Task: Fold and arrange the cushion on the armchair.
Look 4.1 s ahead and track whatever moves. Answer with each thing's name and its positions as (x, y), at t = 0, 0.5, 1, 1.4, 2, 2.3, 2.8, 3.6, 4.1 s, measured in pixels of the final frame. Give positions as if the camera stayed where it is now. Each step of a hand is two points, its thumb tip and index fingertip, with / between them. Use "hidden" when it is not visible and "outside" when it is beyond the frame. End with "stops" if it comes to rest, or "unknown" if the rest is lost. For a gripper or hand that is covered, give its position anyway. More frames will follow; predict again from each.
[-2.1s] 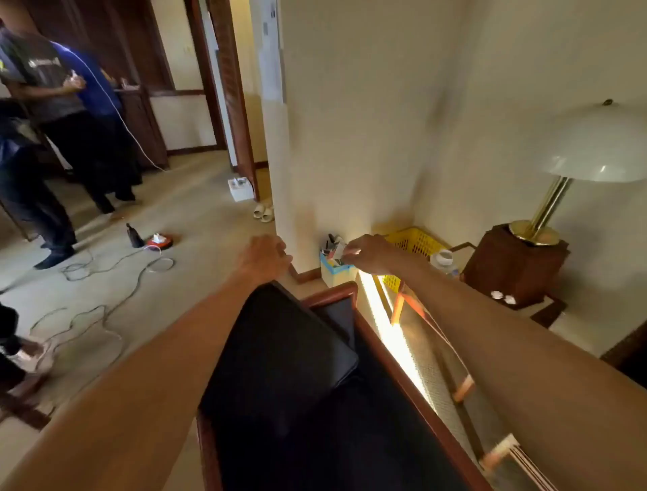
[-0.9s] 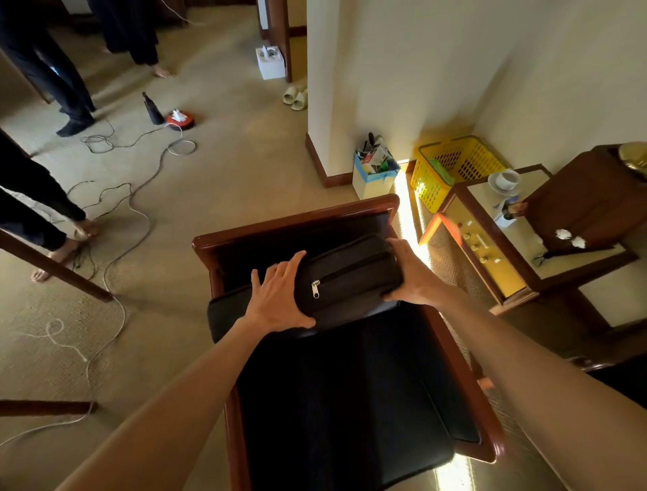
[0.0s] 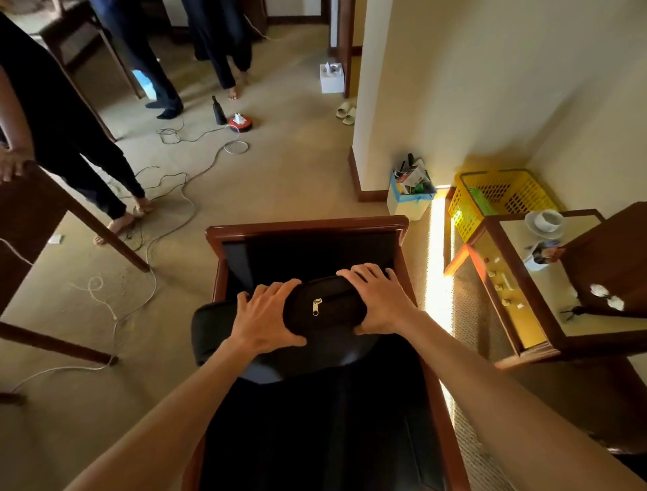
black zippered back cushion: (293, 334) (291, 332) (336, 322) (345, 324) (332, 327) (319, 324) (309, 318) stops
left hand: (307, 339)/(296, 278) (231, 364)/(204, 305) (323, 309)/(328, 248) (329, 336)/(318, 271) (315, 336)/(320, 283) (310, 342)/(308, 284) (287, 332)/(289, 278) (303, 335)/(312, 294) (269, 335)/(277, 290)
right hand: (352, 332)/(340, 270) (289, 343)/(280, 281) (378, 339)/(374, 276) (345, 314)/(356, 257) (372, 339)/(373, 275) (358, 329)/(357, 270) (328, 323)/(335, 284) (356, 339)/(354, 297) (353, 337)/(348, 291)

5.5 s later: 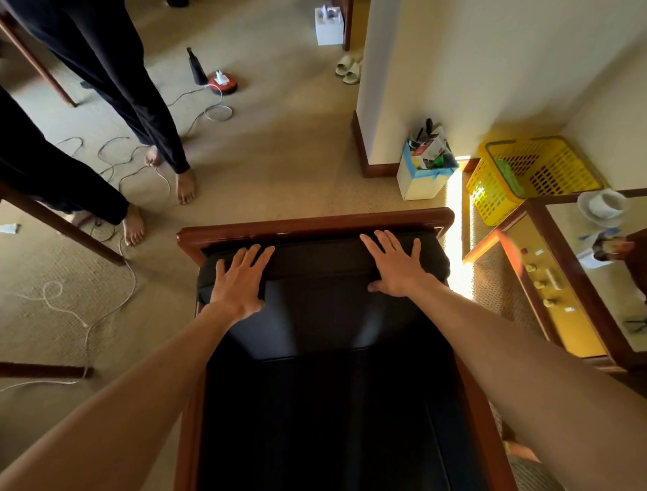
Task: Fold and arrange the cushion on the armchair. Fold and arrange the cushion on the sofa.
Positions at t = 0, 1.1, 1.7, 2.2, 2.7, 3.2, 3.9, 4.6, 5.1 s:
black zippered back cushion: (321, 296) (323, 297) (344, 338) (344, 338) hidden hidden hidden hidden hidden
left hand: (263, 304)/(267, 243) (285, 316)/(280, 254) (341, 234)/(324, 192) unknown
right hand: (369, 286)/(364, 231) (376, 307)/(375, 246) (449, 235)/(427, 220) unknown

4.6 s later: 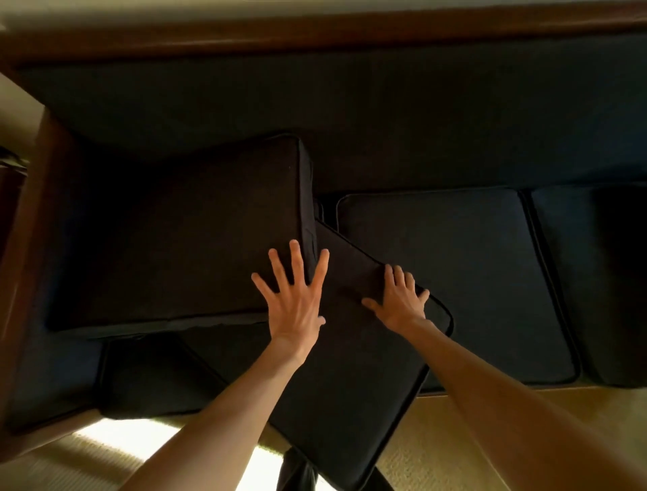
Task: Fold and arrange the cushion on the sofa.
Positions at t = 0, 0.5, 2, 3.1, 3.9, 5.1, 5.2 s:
dark piped back cushion: (192, 238) (186, 241) (269, 248) (191, 213) (311, 317) (298, 236) (293, 236)
dark piped back cushion: (329, 354) (326, 353) (445, 304) stops
left hand: (327, 320)/(319, 247) (306, 300)/(295, 247) (398, 320)/(380, 274) (71, 250)/outside (105, 222)/(111, 105) (367, 254)/(372, 132) (347, 260)/(358, 134)
right hand: (365, 297)/(389, 264) (352, 287)/(377, 256) (386, 232)/(385, 251) (75, 297)/(146, 181) (35, 212)/(120, 4) (481, 266)/(495, 125) (407, 265)/(420, 129)

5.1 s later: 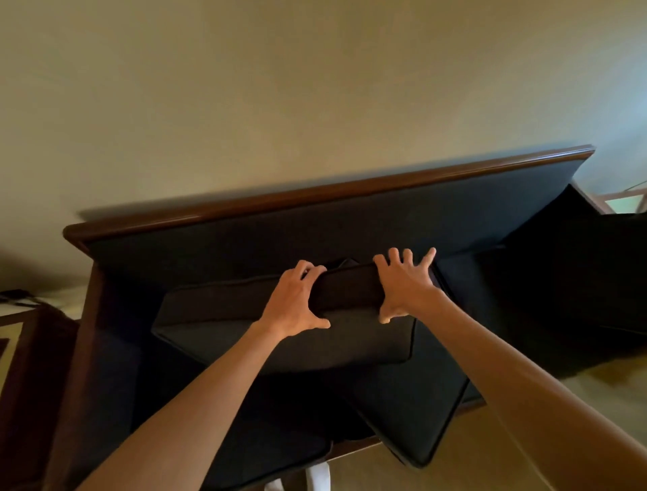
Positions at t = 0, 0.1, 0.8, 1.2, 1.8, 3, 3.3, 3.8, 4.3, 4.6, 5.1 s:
dark piped back cushion: (293, 322) (291, 323) (288, 335) (255, 313) (221, 292) (232, 290) (231, 284) (233, 283) (233, 282) (229, 285) (229, 286)
left hand: (334, 325)/(326, 269) (325, 329)/(320, 271) (223, 350)/(218, 293) (161, 320)/(166, 264) (137, 301)/(136, 253) (164, 278)/(159, 233) (170, 272)/(158, 231) (155, 281)/(146, 233) (176, 270)/(174, 215) (163, 272)/(157, 229) (162, 280)/(146, 230)
right hand: (383, 321)/(376, 259) (353, 326)/(346, 264) (267, 337)/(262, 282) (223, 314)/(221, 257) (202, 284)/(192, 240) (218, 262)/(211, 221) (216, 262)/(215, 219) (239, 259)/(234, 215) (258, 251)/(259, 210) (260, 259)/(263, 224) (240, 269)/(235, 222)

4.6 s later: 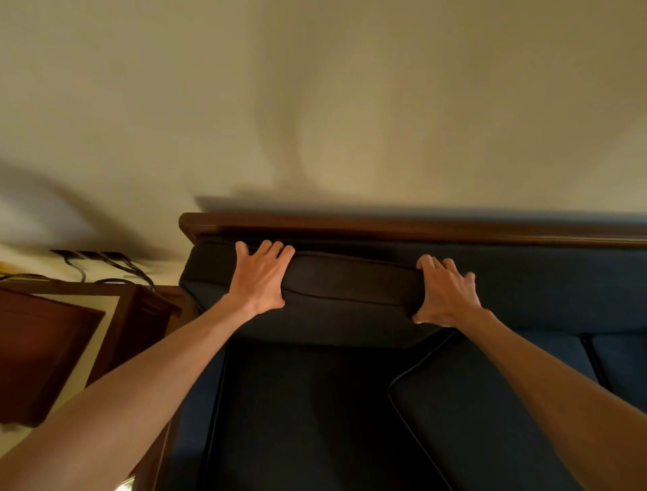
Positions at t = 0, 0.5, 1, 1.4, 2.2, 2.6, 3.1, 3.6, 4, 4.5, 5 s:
dark piped back cushion: (500, 415) (500, 415) (500, 415) (500, 415) (500, 415) (500, 415) (539, 469) outside outside outside outside
left hand: (285, 303)/(288, 246) (281, 312)/(276, 245) (298, 292)/(288, 229) (301, 300)/(293, 247) outside/(634, 489) outside outside outside outside outside outside
right hand: (411, 319)/(420, 268) (378, 322)/(387, 259) (353, 298)/(352, 241) (368, 304)/(361, 252) outside outside outside outside outside outside outside

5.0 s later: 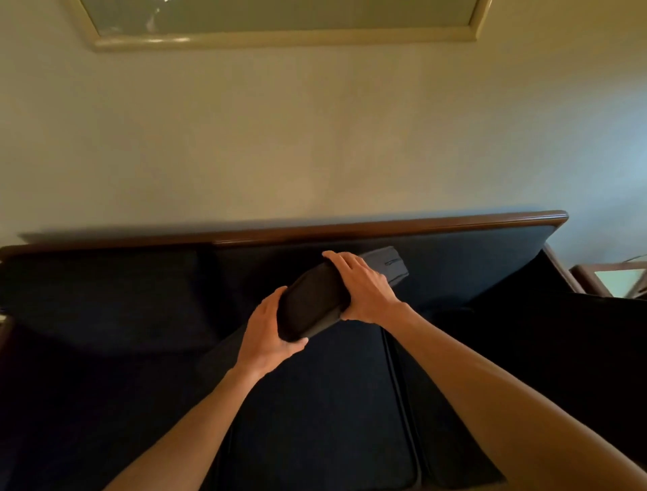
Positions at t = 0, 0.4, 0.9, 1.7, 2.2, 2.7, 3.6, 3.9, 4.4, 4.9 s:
dark piped back cushion: (305, 312) (312, 320) (309, 316) (319, 338) (313, 318) (304, 294) (300, 275) (298, 274) stops
left hand: (312, 340)/(288, 289) (320, 344)/(298, 294) (312, 321)/(310, 277) (317, 357)/(313, 299) (269, 329)/(272, 290) (261, 302)/(266, 268) (264, 275)/(267, 237) (278, 283)/(281, 241) (245, 276)/(246, 243) (296, 267)/(295, 247)
right hand: (337, 316)/(325, 253) (347, 311)/(328, 273) (390, 309)/(371, 266) (350, 359)/(340, 300) (351, 329)/(345, 288) (336, 301)/(331, 266) (334, 270)/(330, 233) (328, 277)/(317, 239) (344, 268)/(341, 237) (346, 264)/(344, 249)

